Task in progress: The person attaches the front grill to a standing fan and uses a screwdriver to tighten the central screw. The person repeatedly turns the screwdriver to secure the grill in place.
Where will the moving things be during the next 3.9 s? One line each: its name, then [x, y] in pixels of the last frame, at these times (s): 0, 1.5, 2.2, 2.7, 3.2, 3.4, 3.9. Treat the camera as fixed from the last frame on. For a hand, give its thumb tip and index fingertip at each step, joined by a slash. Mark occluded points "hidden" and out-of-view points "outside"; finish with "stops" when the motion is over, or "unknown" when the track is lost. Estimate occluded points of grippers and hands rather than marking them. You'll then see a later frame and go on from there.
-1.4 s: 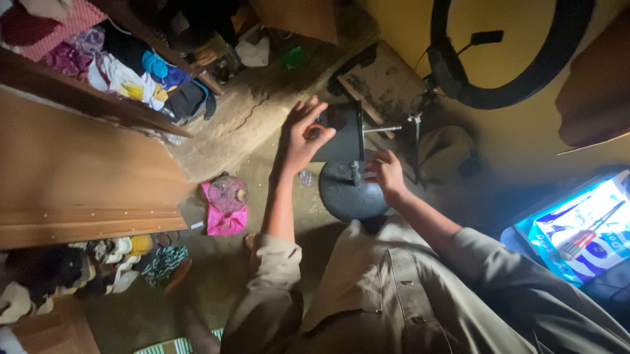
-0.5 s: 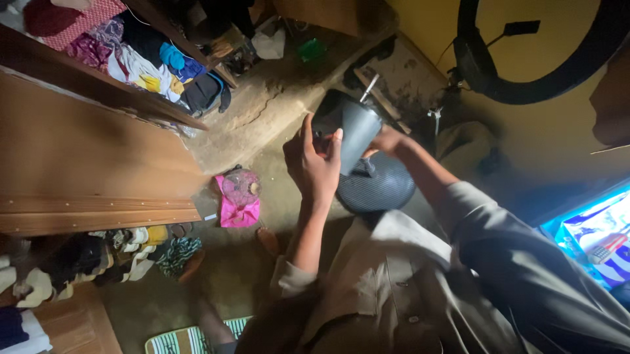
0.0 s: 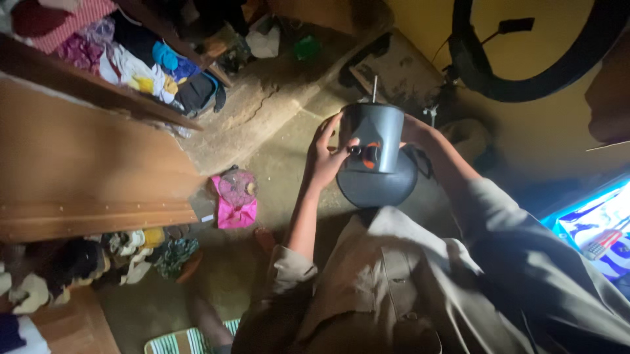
standing fan with dark grey motor head: [371, 138] [369, 135] [361, 152] [371, 147] [371, 146] [380, 141] [378, 105]
left hand: [355, 142]/[339, 113] [357, 139]/[328, 131] [347, 166]/[326, 165] [312, 132]/[310, 113] [319, 139]/[322, 133] [330, 152]/[329, 142] [360, 166]/[370, 164]
right hand: [385, 137]/[379, 126] [391, 120]/[377, 93] [373, 142]/[359, 116] [402, 160]/[411, 134] [409, 142]/[393, 132] [416, 123]/[393, 124] [401, 62]/[386, 75]

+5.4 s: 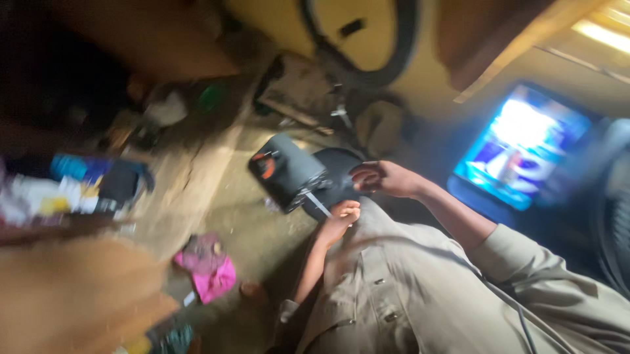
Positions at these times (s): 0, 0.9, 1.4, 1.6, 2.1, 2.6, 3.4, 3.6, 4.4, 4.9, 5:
black round fan grill: [618, 202] [618, 202] outside outside outside [460, 135] [335, 172] [330, 168] [314, 163] [317, 175] [319, 179]
left hand: [358, 214]/[358, 206] [532, 223]/[525, 213] [528, 217]/[522, 209] [531, 214]/[525, 208] [538, 194]/[533, 165] [343, 202]/[330, 169] [251, 252]/[240, 248] [251, 245]/[238, 245] [248, 228]/[237, 225] [240, 231]/[238, 221] [243, 232]/[243, 221]
right hand: [359, 188]/[350, 176] outside outside outside outside [617, 166]/[613, 162] [428, 149]/[431, 150] [408, 138]/[407, 136] [385, 123]/[381, 123] [386, 131]/[383, 130] [390, 132]/[387, 133]

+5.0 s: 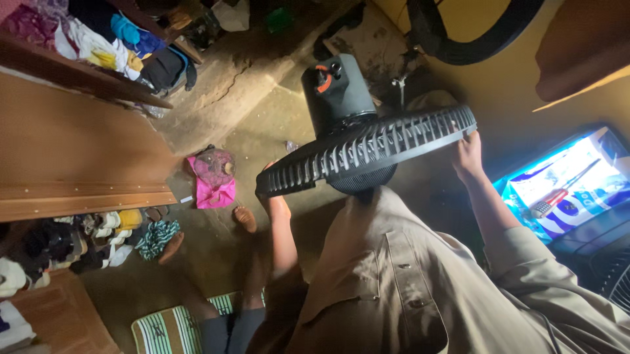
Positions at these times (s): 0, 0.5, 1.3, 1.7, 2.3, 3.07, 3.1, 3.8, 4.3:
standing fan with dark grey motor head: [338, 93] [338, 93] [342, 96] [324, 57] [327, 54] [377, 67] stops
black round fan grill: [364, 149] [374, 168] [369, 157] [341, 119] [350, 114] [409, 131] stops
left hand: [270, 173]/[273, 163] [278, 193]/[275, 188] [345, 145]/[353, 138] [334, 116]/[335, 115] [339, 115]/[337, 108] [416, 172]/[424, 167] [423, 176]/[430, 171] [438, 194]/[441, 186] [442, 197]/[444, 190]
right hand: [450, 129]/[446, 130] [461, 146]/[458, 145] [433, 171]/[426, 168] [442, 191]/[439, 189] [439, 198]/[436, 197] [549, 218]/[547, 217] [557, 220]/[556, 217] [588, 212]/[589, 212] [585, 223]/[588, 222]

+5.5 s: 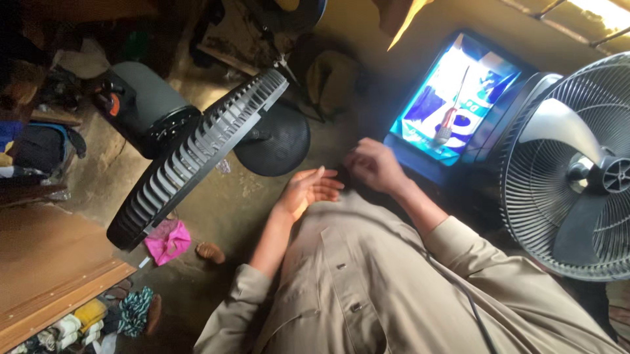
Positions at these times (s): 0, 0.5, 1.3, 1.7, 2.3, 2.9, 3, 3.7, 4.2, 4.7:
red-handled screwdriver: [451, 113] [451, 113] [462, 106] [348, 151] [305, 183] [305, 190] [304, 191] [303, 200] [299, 195] [300, 189]
left hand: [318, 173]/[330, 177] [318, 175]/[323, 179] [301, 181]/[306, 183] [266, 168]/[270, 167] [217, 181]/[221, 174] [216, 187]/[221, 182] [215, 188]/[221, 183] [218, 193]/[221, 184] [223, 197]/[224, 185] [243, 206]/[245, 191]
right hand: [357, 167]/[353, 161] [340, 171]/[338, 168] [446, 114]/[464, 108] [363, 178]/[351, 158] [322, 207]/[307, 189] [323, 214]/[304, 196] [321, 214]/[304, 200] [320, 227]/[298, 208] [309, 223]/[294, 206] [309, 212]/[295, 193]

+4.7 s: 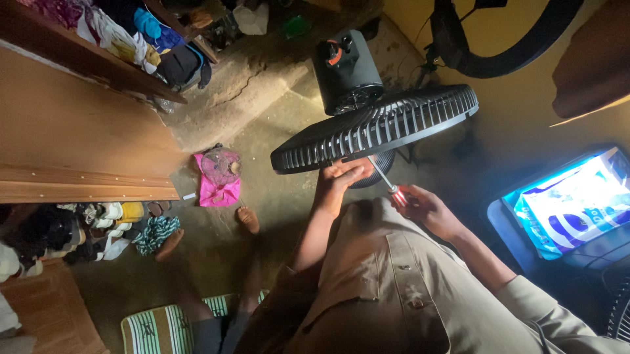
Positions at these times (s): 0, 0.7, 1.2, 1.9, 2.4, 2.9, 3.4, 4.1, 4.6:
standing fan with dark grey motor head: [348, 71] [348, 71] [344, 61] [344, 81] [349, 84] [357, 84] [352, 84] stops
black round fan grill: [374, 128] [369, 128] [367, 118] [357, 101] [361, 101] [368, 91] [363, 94] stops
red-handled screwdriver: [393, 189] [409, 190] [405, 182] [388, 161] [382, 159] [384, 155] [379, 150] [376, 146] [375, 145]
left hand: [358, 170]/[362, 160] [283, 151]/[268, 132] [270, 127]/[272, 124] [253, 119]/[254, 119] [257, 107]/[257, 105] [259, 75]/[260, 75] stops
right hand: [402, 211]/[395, 187] [419, 212]/[413, 190] [413, 207]/[408, 183] [398, 185]/[390, 164] [400, 180]/[386, 161] [393, 179]/[385, 160] [389, 174]/[382, 153] [385, 170]/[377, 151] [384, 170]/[376, 150]

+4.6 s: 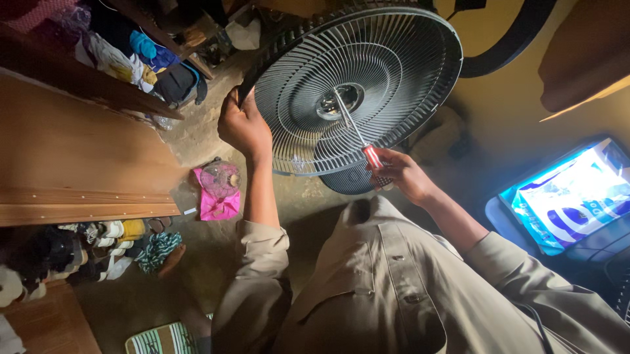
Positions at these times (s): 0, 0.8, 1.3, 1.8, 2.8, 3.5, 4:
standing fan with dark grey motor head: [339, 83] [336, 79] [333, 76] [332, 74] [328, 72] stops
black round fan grill: [348, 92] [345, 89] [343, 87] [342, 84] [340, 81] stops
red-handled screwdriver: [366, 146] [362, 141] [359, 136] [358, 134] [356, 131] stops
right hand: [377, 170]/[368, 151] [372, 164]/[361, 150] [366, 161]/[370, 151] [365, 154]/[363, 153] [370, 145]/[364, 151] [369, 140]/[368, 147] [362, 143]/[363, 148]

